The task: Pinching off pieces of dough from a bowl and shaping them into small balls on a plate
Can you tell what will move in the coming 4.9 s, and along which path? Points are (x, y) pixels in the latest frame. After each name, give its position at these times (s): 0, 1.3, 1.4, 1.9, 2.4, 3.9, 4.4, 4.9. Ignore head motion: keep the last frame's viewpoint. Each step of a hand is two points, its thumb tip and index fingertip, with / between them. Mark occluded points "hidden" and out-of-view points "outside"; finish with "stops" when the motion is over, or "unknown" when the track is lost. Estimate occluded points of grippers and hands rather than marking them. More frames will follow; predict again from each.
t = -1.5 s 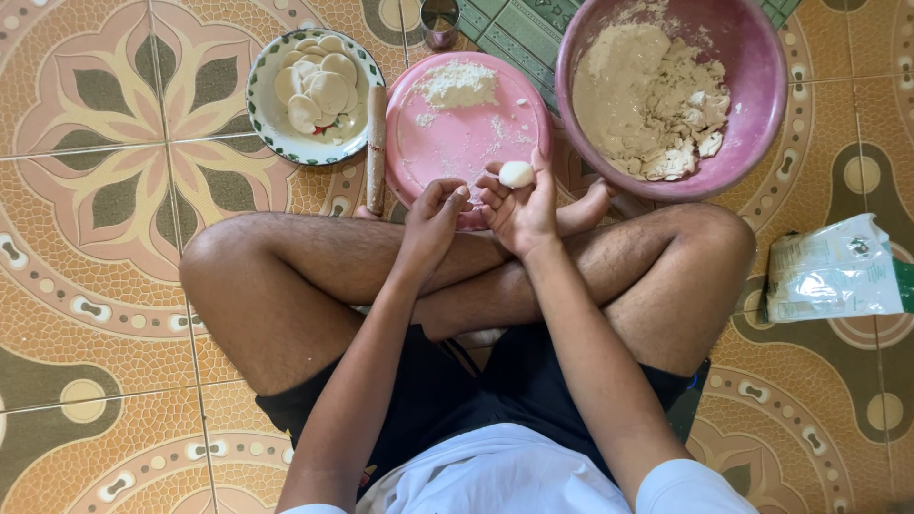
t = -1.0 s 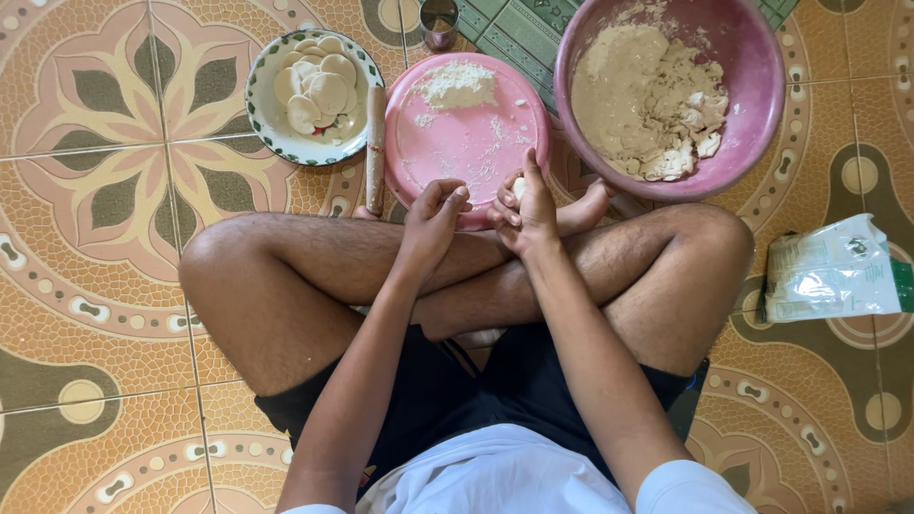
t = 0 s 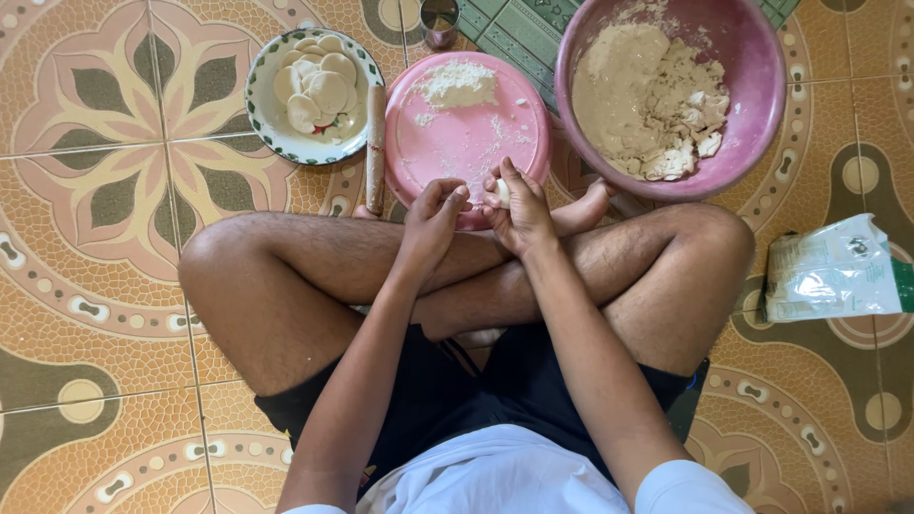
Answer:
small white dough piece: (500, 191) (504, 185) (510, 186) (510, 179) (510, 173) (514, 176) (518, 196) (493, 173)
right hand: (509, 152)/(498, 169) (520, 152)/(494, 168) (530, 149)/(496, 174) (541, 147)/(517, 194) (530, 148)/(501, 161) (532, 147)/(506, 161) (534, 147)/(515, 184) (505, 153)/(493, 149)

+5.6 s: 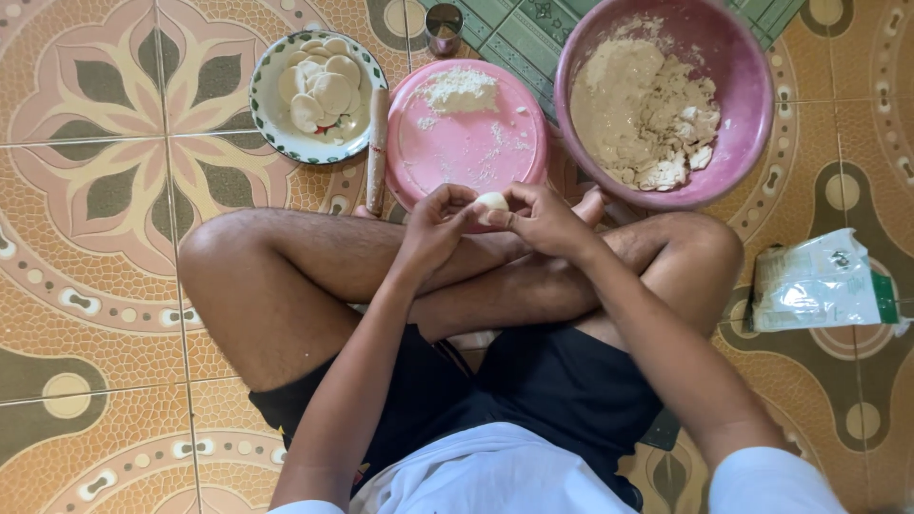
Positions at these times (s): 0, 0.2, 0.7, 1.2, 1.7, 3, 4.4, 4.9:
left hand: (485, 206)/(479, 196) (485, 201)/(480, 188) (500, 218)/(492, 195) (497, 220)/(489, 197) (495, 217)/(489, 202) (489, 213)/(489, 204) (484, 204)/(486, 190) (490, 216)/(489, 204)
right hand: (486, 218)/(491, 211) (493, 195)/(498, 195) (488, 195)/(493, 196) (486, 194)/(491, 197) (482, 197)/(490, 201) stops

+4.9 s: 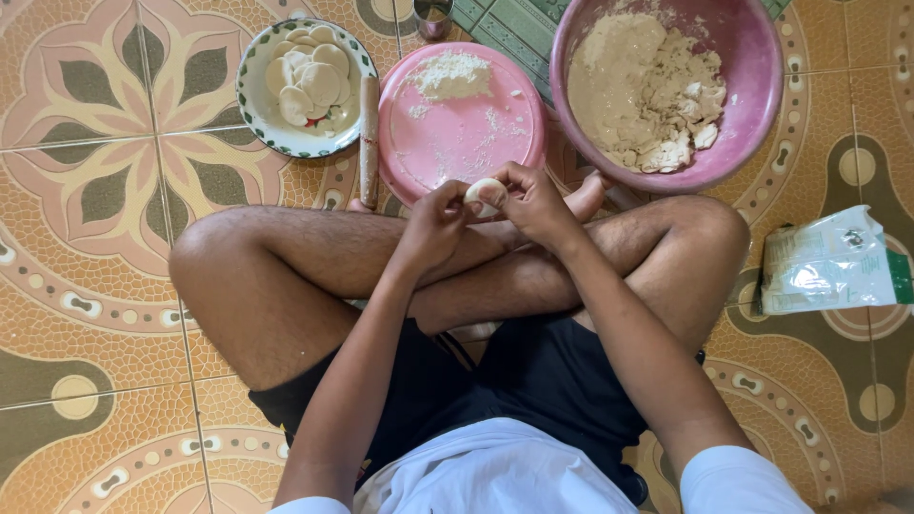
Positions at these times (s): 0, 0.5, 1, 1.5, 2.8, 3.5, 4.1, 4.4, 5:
left hand: (484, 207)/(482, 196) (486, 212)/(479, 208) (480, 202)/(476, 202) (481, 198)/(478, 193) (495, 212)/(490, 195) (488, 204)/(485, 200) (482, 194)/(485, 193) (477, 194)/(479, 188) (468, 187)/(469, 183)
right hand: (469, 192)/(475, 191) (477, 190)/(484, 180) (479, 184)/(481, 179) (475, 195)/(478, 179) (497, 173)/(497, 177) (477, 192)/(484, 187) (487, 186)/(485, 171) (484, 191)/(489, 172) (476, 199)/(479, 174)

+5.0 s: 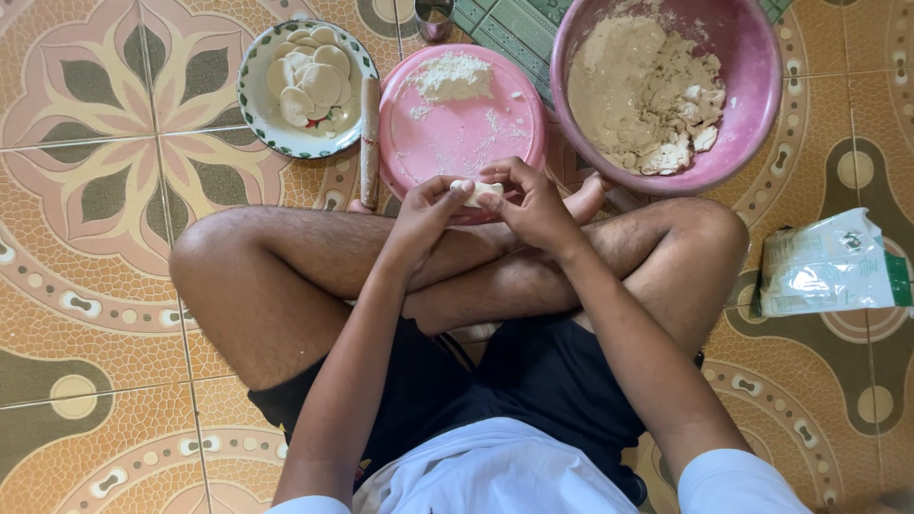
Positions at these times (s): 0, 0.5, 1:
left hand: (468, 186)/(470, 182) (481, 200)/(479, 187) (479, 194)/(477, 183)
right hand: (477, 198)/(480, 174) (479, 196)/(482, 195) (482, 197)/(484, 204)

